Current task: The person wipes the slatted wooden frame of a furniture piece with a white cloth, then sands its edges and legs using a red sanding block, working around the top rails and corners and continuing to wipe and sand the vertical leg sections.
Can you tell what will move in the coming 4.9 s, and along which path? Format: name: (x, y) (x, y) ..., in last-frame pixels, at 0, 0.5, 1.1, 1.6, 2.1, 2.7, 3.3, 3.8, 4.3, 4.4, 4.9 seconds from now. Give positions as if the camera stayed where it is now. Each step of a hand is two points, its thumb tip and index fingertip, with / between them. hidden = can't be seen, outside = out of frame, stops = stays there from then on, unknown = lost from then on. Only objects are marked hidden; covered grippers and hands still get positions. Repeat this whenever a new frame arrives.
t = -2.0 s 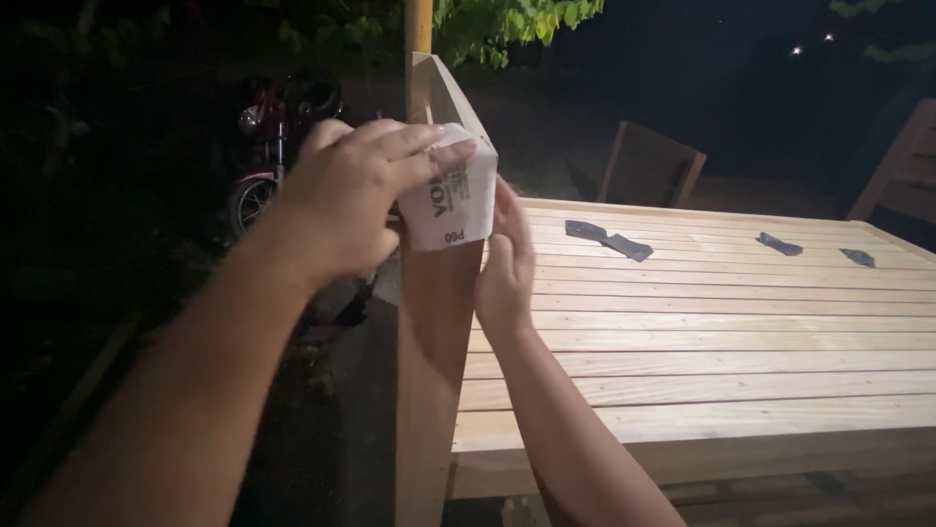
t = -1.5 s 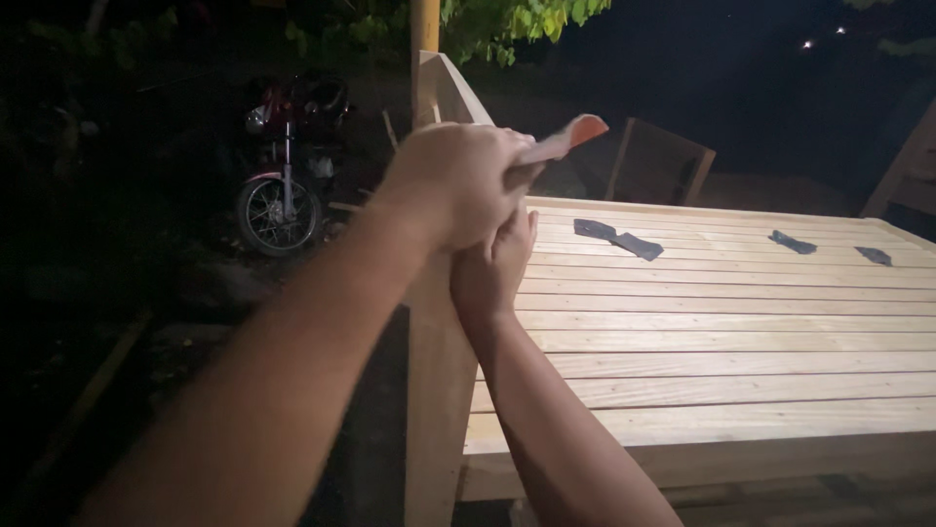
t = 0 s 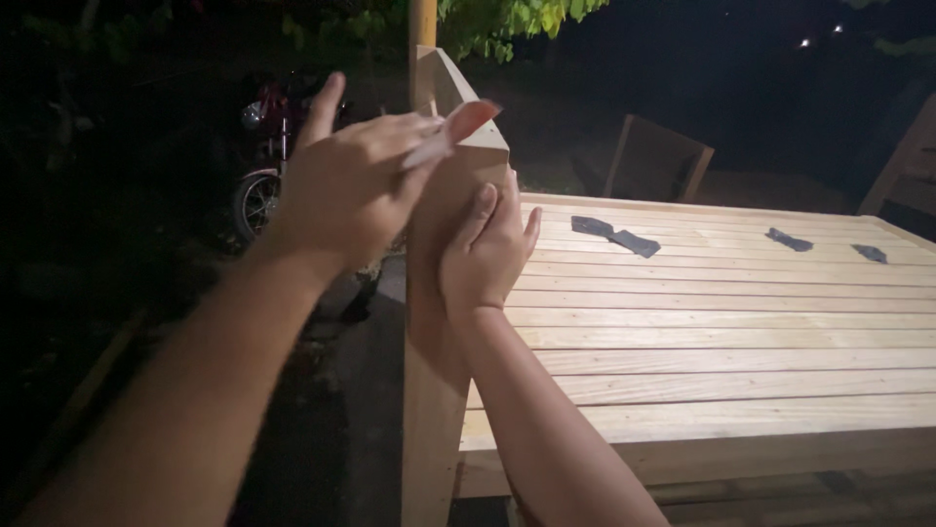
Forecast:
red sandpaper sheet with white backing: (439, 139) (477, 98) (503, 103) (486, 97) (490, 96) (430, 91) (460, 91) (428, 88) (408, 84) (378, 104) (394, 93)
left hand: (443, 140)/(463, 135) (473, 117)/(481, 120) (496, 119)/(473, 132) (478, 106)/(454, 134) (476, 113)/(446, 141) (428, 101)/(452, 119) (445, 109)/(453, 121) (418, 116)/(421, 140) (408, 118)/(426, 137) (386, 147)/(410, 142) (403, 126)/(434, 134)

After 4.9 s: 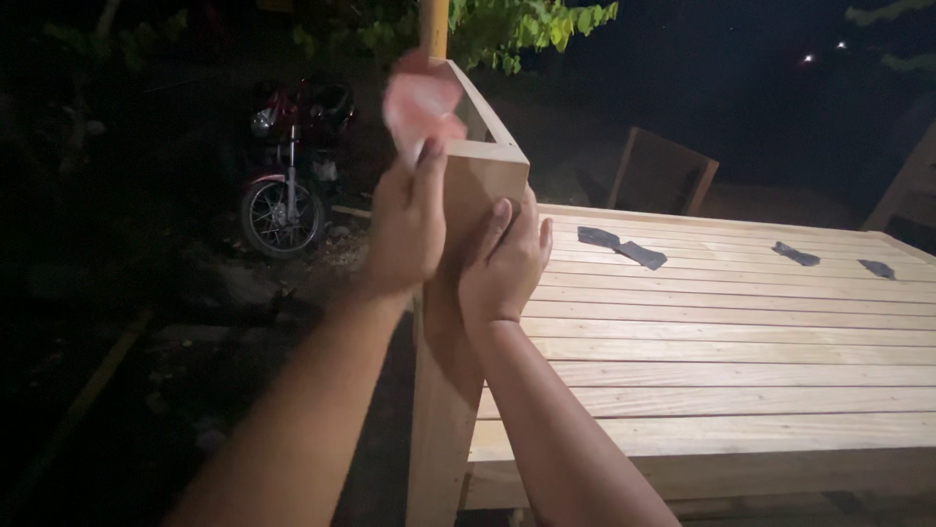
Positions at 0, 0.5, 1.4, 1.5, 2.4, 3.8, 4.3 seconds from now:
red sandpaper sheet with white backing: (421, 108) (405, 142) (485, 119) (482, 132) (481, 141) (423, 250) (423, 354)
left hand: (430, 141)/(457, 148) (421, 186)/(446, 185) (472, 144)/(463, 152) (471, 145)/(468, 149) (485, 148)/(464, 174) (448, 296)/(480, 253) (435, 383)/(466, 349)
right hand: (504, 203)/(516, 175) (500, 204)/(517, 176) (497, 200)/(508, 160) (493, 202)/(505, 160) (490, 204)/(498, 166) (556, 231)/(498, 219) (540, 285)/(495, 276)

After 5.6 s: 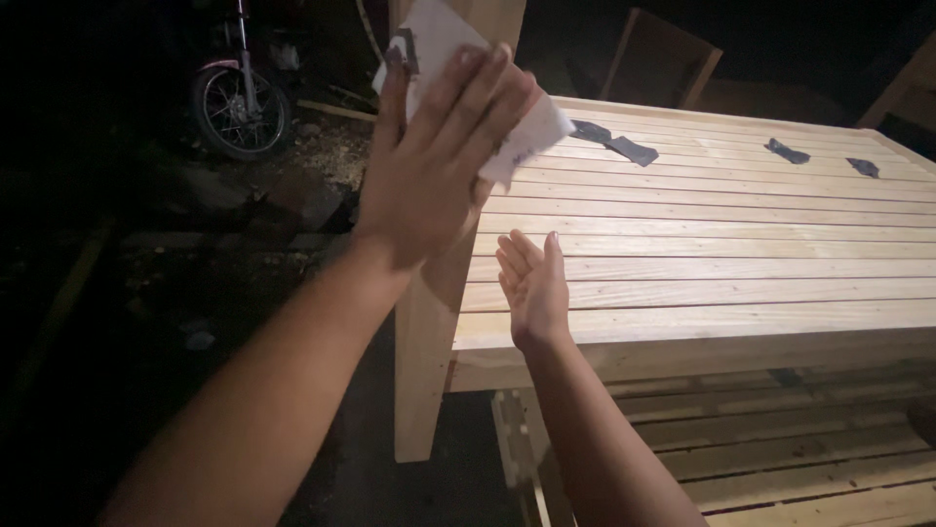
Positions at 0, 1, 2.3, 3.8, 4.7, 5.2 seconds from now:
red sandpaper sheet with white backing: (471, 97) (461, 242) (497, 181) (430, 301) (451, 179) (458, 175)
left hand: (494, 168)/(515, 98) (472, 285)/(492, 235) (491, 184)/(472, 137) (426, 294)/(384, 269) (436, 194)/(389, 153) (454, 190)/(430, 139)
right hand: (554, 241)/(513, 235) (546, 249)/(510, 243) (494, 194)/(491, 191) (435, 309)/(430, 287) (464, 209)/(470, 171) (469, 205)/(484, 158)

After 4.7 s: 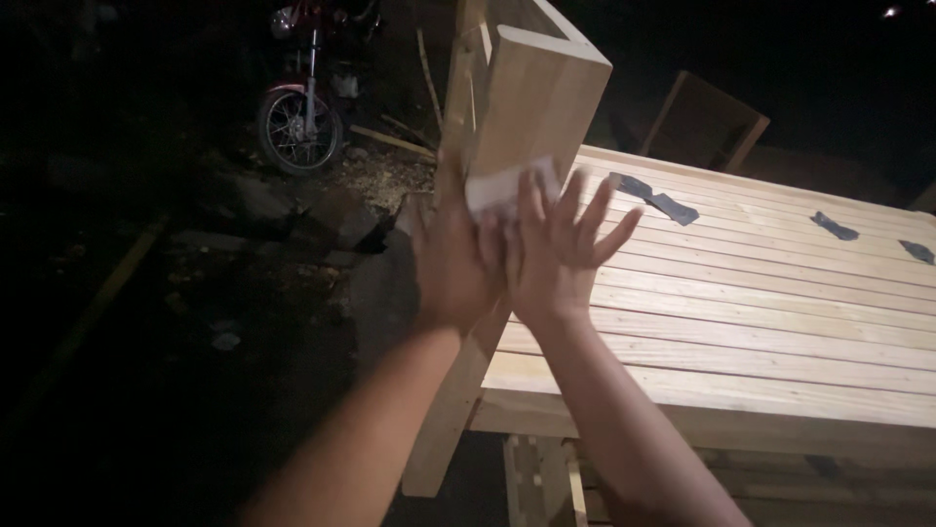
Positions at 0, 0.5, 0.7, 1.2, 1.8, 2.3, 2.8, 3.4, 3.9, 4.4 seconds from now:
red sandpaper sheet with white backing: (512, 193) (521, 189) (546, 113) (476, 362) (501, 203) (472, 408) (467, 404) (472, 386) (468, 393) (449, 467)
left hand: (495, 207)/(444, 150) (518, 205)/(499, 137) (554, 136)/(565, 64) (484, 393)/(479, 342) (531, 248)/(556, 194) (468, 412)/(506, 404) (494, 429)/(494, 412) (474, 397)/(506, 389) (461, 418)/(500, 396) (461, 488)/(497, 468)
right hand: (519, 232)/(533, 188) (526, 228)/(553, 174) (552, 169)/(579, 100) (468, 395)/(474, 358) (510, 269)/(552, 218) (447, 456)/(485, 417) (496, 424)/(479, 389) (499, 412)/(457, 382) (447, 415)/(473, 398) (451, 479)/(444, 462)

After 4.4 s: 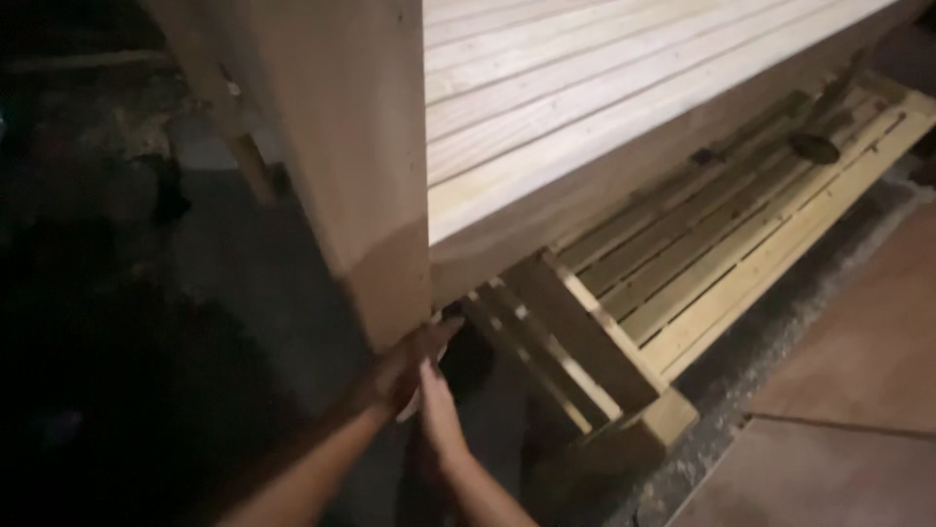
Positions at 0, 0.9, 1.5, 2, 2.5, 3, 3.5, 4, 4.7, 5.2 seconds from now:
red sandpaper sheet with white backing: (421, 359) (423, 371) (438, 301) (437, 279) (436, 329) (390, 21) (355, 80) hidden outside outside
left hand: (450, 367)/(474, 322) (441, 400)/(469, 358) (445, 350)/(474, 302) (441, 318)/(463, 264) (457, 364)/(476, 312) (378, 116)/(439, 19) (420, 179)/(422, 52) unknown
right hand: (430, 368)/(411, 358) (422, 380)/(407, 385) (416, 344)/(419, 322) (422, 341)/(427, 291) (420, 363)/(419, 342) (326, 117)/outside (375, 186)/(417, 71) outside outside outside

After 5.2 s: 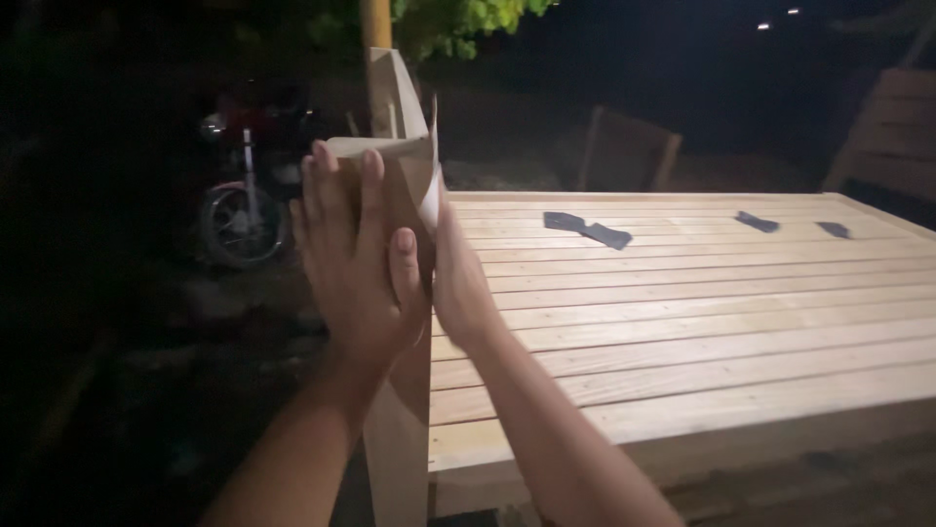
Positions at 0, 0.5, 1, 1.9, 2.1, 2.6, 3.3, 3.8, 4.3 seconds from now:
red sandpaper sheet with white backing: (426, 183) (392, 161) (375, 183) (394, 234) (383, 133) (405, 186) (396, 153) (405, 186) (408, 231)
left hand: (403, 229)/(366, 154) (390, 268)/(356, 209) (378, 274)/(339, 216) (400, 265)/(381, 202) (401, 260)/(388, 198) (404, 259)/(391, 197) (398, 263)/(385, 198) (401, 260)/(383, 199) (397, 267)/(379, 202)
right hand: (442, 207)/(404, 182) (419, 196)/(394, 164) (422, 216)/(387, 178) (412, 247)/(421, 196) (409, 177)/(400, 121) (410, 216)/(432, 156) (411, 171)/(400, 139) (404, 250)/(407, 191) (411, 281)/(414, 231)

